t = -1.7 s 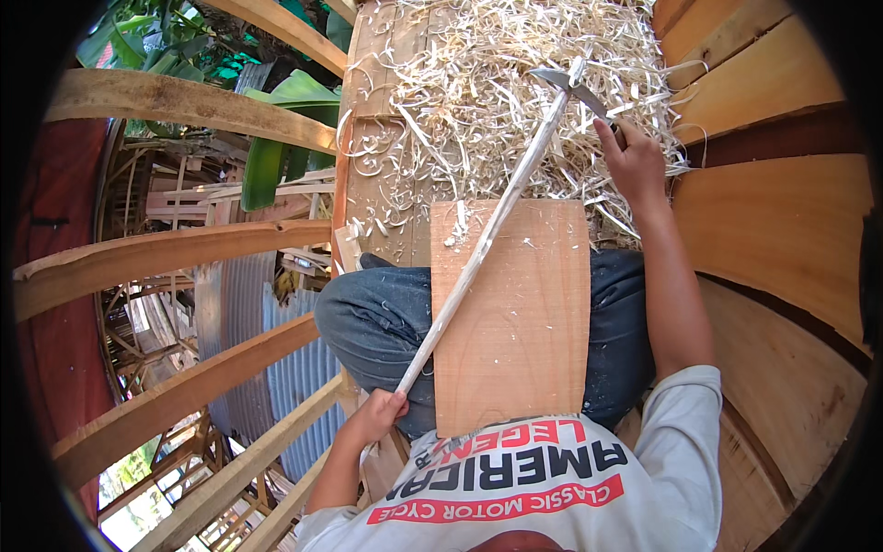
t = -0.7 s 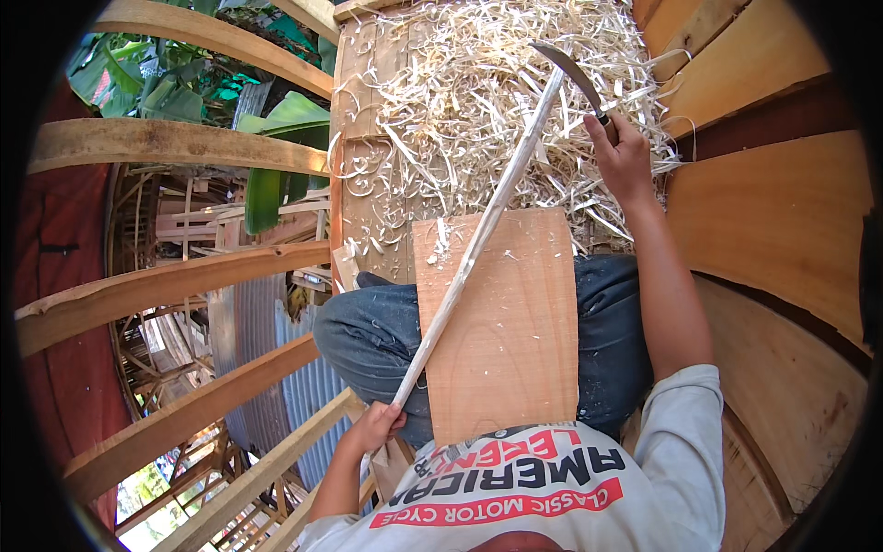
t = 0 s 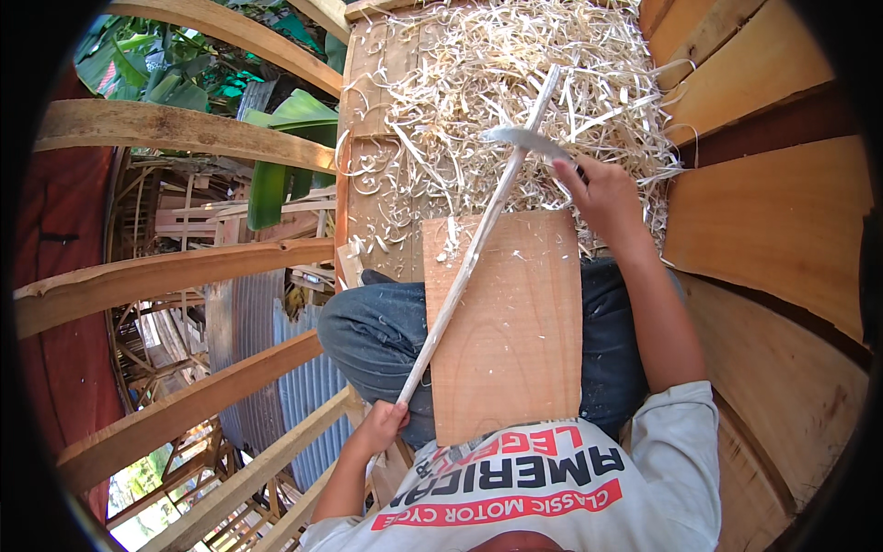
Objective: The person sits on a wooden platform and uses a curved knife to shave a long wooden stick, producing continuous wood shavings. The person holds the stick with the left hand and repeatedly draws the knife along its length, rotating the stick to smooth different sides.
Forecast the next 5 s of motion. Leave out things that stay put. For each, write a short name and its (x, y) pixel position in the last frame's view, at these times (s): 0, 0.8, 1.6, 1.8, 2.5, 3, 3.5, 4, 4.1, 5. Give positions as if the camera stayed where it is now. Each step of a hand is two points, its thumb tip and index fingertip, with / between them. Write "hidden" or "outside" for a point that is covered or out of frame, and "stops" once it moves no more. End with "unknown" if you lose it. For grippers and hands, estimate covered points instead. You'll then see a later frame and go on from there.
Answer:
curved knife with dark handle: (549, 149) (536, 159) (545, 139) (550, 131) (568, 115) (572, 109) (571, 104) (572, 99) (530, 153) (592, 95)
right hand: (562, 164)/(581, 178) (543, 172)/(575, 185) (548, 154)/(584, 171) (551, 158)/(587, 170) (560, 144)/(592, 164) (567, 135)/(596, 159) (566, 120)/(589, 151) (563, 124)/(591, 145) (546, 151)/(576, 159) (593, 114)/(598, 136)

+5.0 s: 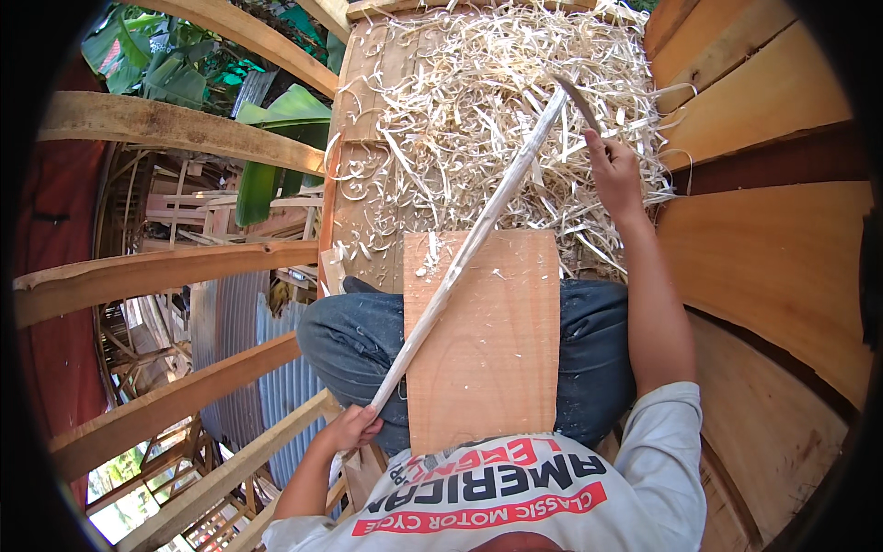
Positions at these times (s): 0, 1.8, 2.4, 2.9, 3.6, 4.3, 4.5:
long pale wooden stick: (451, 279) (443, 286) (454, 297) (442, 295) (455, 286) stops
curved knife with dark handle: (588, 115) (539, 145) (532, 186) (559, 164) (513, 208) (505, 183) (476, 240)
left hand: (373, 404)/(364, 432) (366, 400)/(361, 435) (364, 403)/(358, 436) (361, 401)/(356, 436) (393, 416)/(384, 442) (402, 413)/(391, 438) (403, 415)/(393, 438)
right hand: (587, 134)/(590, 156) (537, 151)/(576, 173) (534, 192)/(575, 209) (555, 174)/(598, 196) (509, 222)/(562, 230) (499, 203)/(549, 213) (479, 236)/(536, 236)

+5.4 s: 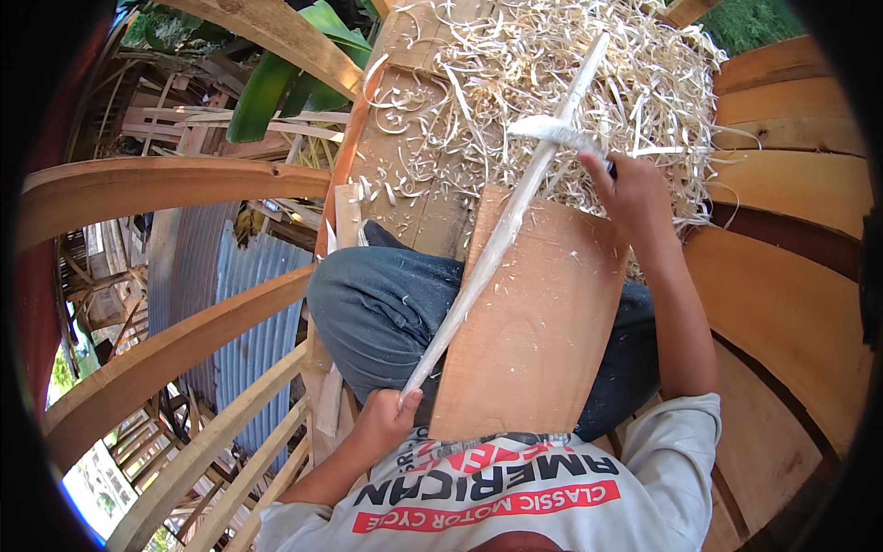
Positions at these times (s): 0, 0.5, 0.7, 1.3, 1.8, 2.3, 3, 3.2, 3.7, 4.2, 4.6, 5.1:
long pale wooden stick: (491, 257) (491, 252) (494, 250) (499, 245) (504, 244) (519, 262) (481, 296) (472, 296) (477, 284) (481, 279) (466, 272) (461, 280)
curved knife with dark handle: (574, 139) (588, 114) (592, 110) (628, 88) (608, 84) (670, 102) (696, 183) (693, 189) (685, 182) (697, 192) (682, 190) (681, 183)
left hand: (421, 392)/(401, 418) (421, 390)/(400, 416) (421, 387)/(401, 414) (424, 389)/(402, 413) (423, 391)/(403, 415) (428, 394)/(405, 413) outside outside unknown
right hand: (576, 163)/(614, 183) (587, 136)/(614, 165) (584, 135)/(614, 159) (620, 120)/(635, 150) (615, 106)/(625, 136) (676, 114)/(655, 144) (670, 171)/(665, 181) (668, 171)/(663, 183) (662, 169)/(658, 181) (678, 175)/(669, 188) (652, 177)/(648, 194) (643, 184)/(646, 201)

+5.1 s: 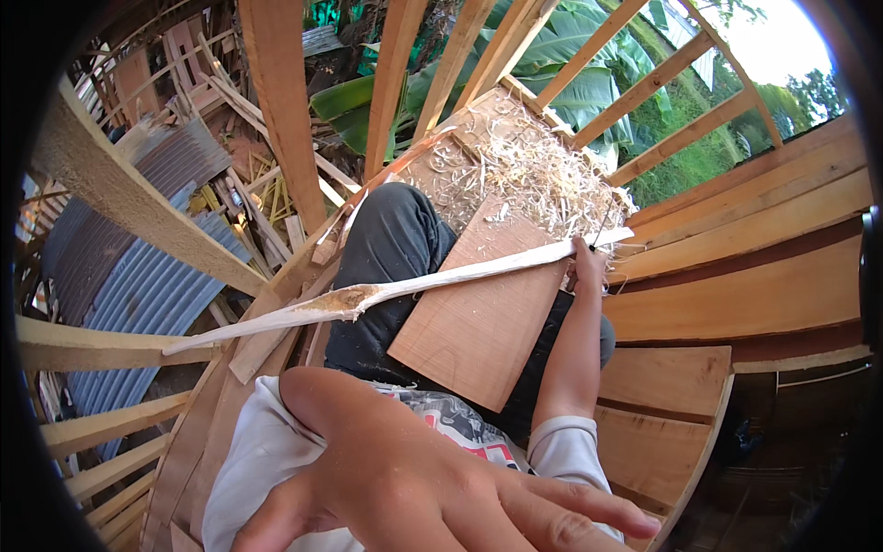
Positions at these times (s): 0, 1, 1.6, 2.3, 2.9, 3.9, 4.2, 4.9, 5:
long pale wooden stick: (435, 280) (469, 319) (478, 314) (503, 285) (514, 296) (548, 267) (558, 281) (571, 256) (573, 256)
curved knife with dark handle: (597, 239) (588, 252) (584, 252) (577, 244) (606, 254) (629, 247) (669, 259) (587, 283) (596, 278)
left hand: outside (649, 333)/(701, 309) (704, 267)/(734, 257) (538, 187)/(540, 180) (556, 229)/(552, 212) (555, 282)/(555, 286) (548, 303)/(538, 307) (561, 269)/(555, 271) (561, 269)/(556, 270)
right hand: (577, 236)/(575, 251) (565, 257)/(565, 273) (562, 252)/(558, 264) (561, 245)/(556, 255) (586, 247)/(582, 254) (606, 245)/(595, 246) (650, 253)/(638, 255) (582, 280)/(592, 310) (590, 280)/(600, 311)

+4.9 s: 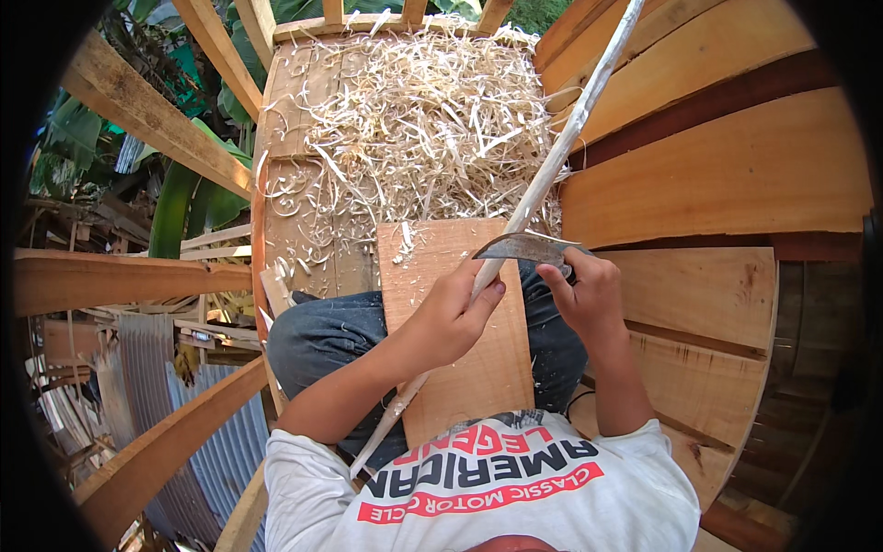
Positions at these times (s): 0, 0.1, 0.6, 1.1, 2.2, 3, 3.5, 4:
long pale wooden stick: (502, 248) (504, 248) (504, 248) (499, 240) (490, 230) (499, 236) (508, 235) (509, 229)
curved knife with dark handle: (544, 250) (552, 231) (564, 218) (561, 198) (557, 200) (557, 205) (581, 176) (577, 187)
right hand: (537, 263)/(570, 274) (546, 252)/(580, 266) (555, 229)/(599, 242) (551, 208)/(595, 221) (569, 253)/(564, 246) (574, 255)/(565, 266) (578, 245)/(570, 251) (586, 254)/(571, 269)

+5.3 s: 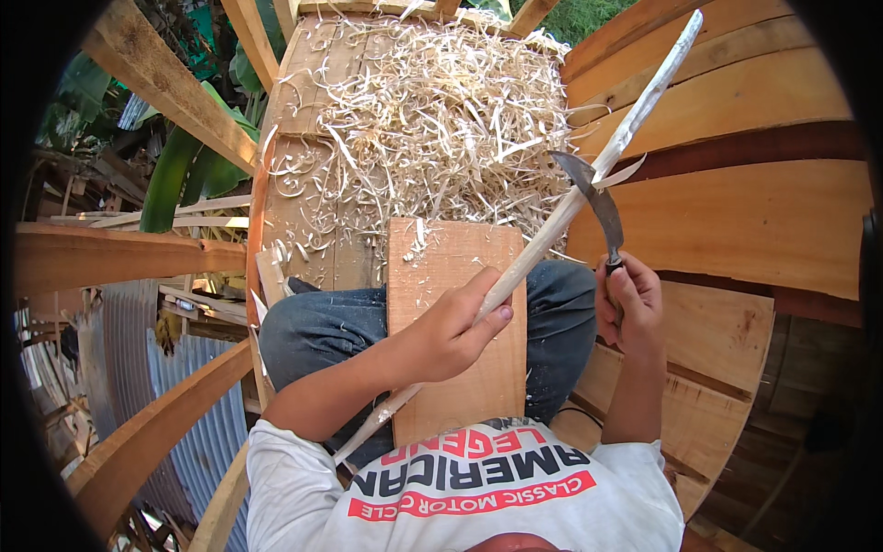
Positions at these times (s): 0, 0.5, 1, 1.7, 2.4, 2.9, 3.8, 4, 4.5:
long pale wooden stick: (533, 253) (523, 251) (531, 255) (527, 249) (539, 257) (509, 239) (546, 264) (523, 244) (535, 245)
curved knife with dark handle: (606, 213) (573, 231) (575, 245) (569, 246) (619, 223) (586, 245) (634, 191) (583, 205) (608, 178)
left hand: (505, 316)/(503, 313) (505, 308)/(498, 311) (505, 314)/(502, 314) (504, 309)/(499, 306) (509, 319)/(504, 319) (501, 294)/(499, 296) (520, 324)/(515, 325) (507, 311)/(505, 318) (508, 309)/(506, 313)
right hand: (615, 265)/(598, 276) (582, 286)/(573, 290) (599, 290)/(589, 302) (589, 295)/(583, 305) (640, 266)/(627, 271) (583, 280)/(583, 281) (625, 204)/(651, 234) (587, 221)/(618, 250) (589, 203)/(614, 227)

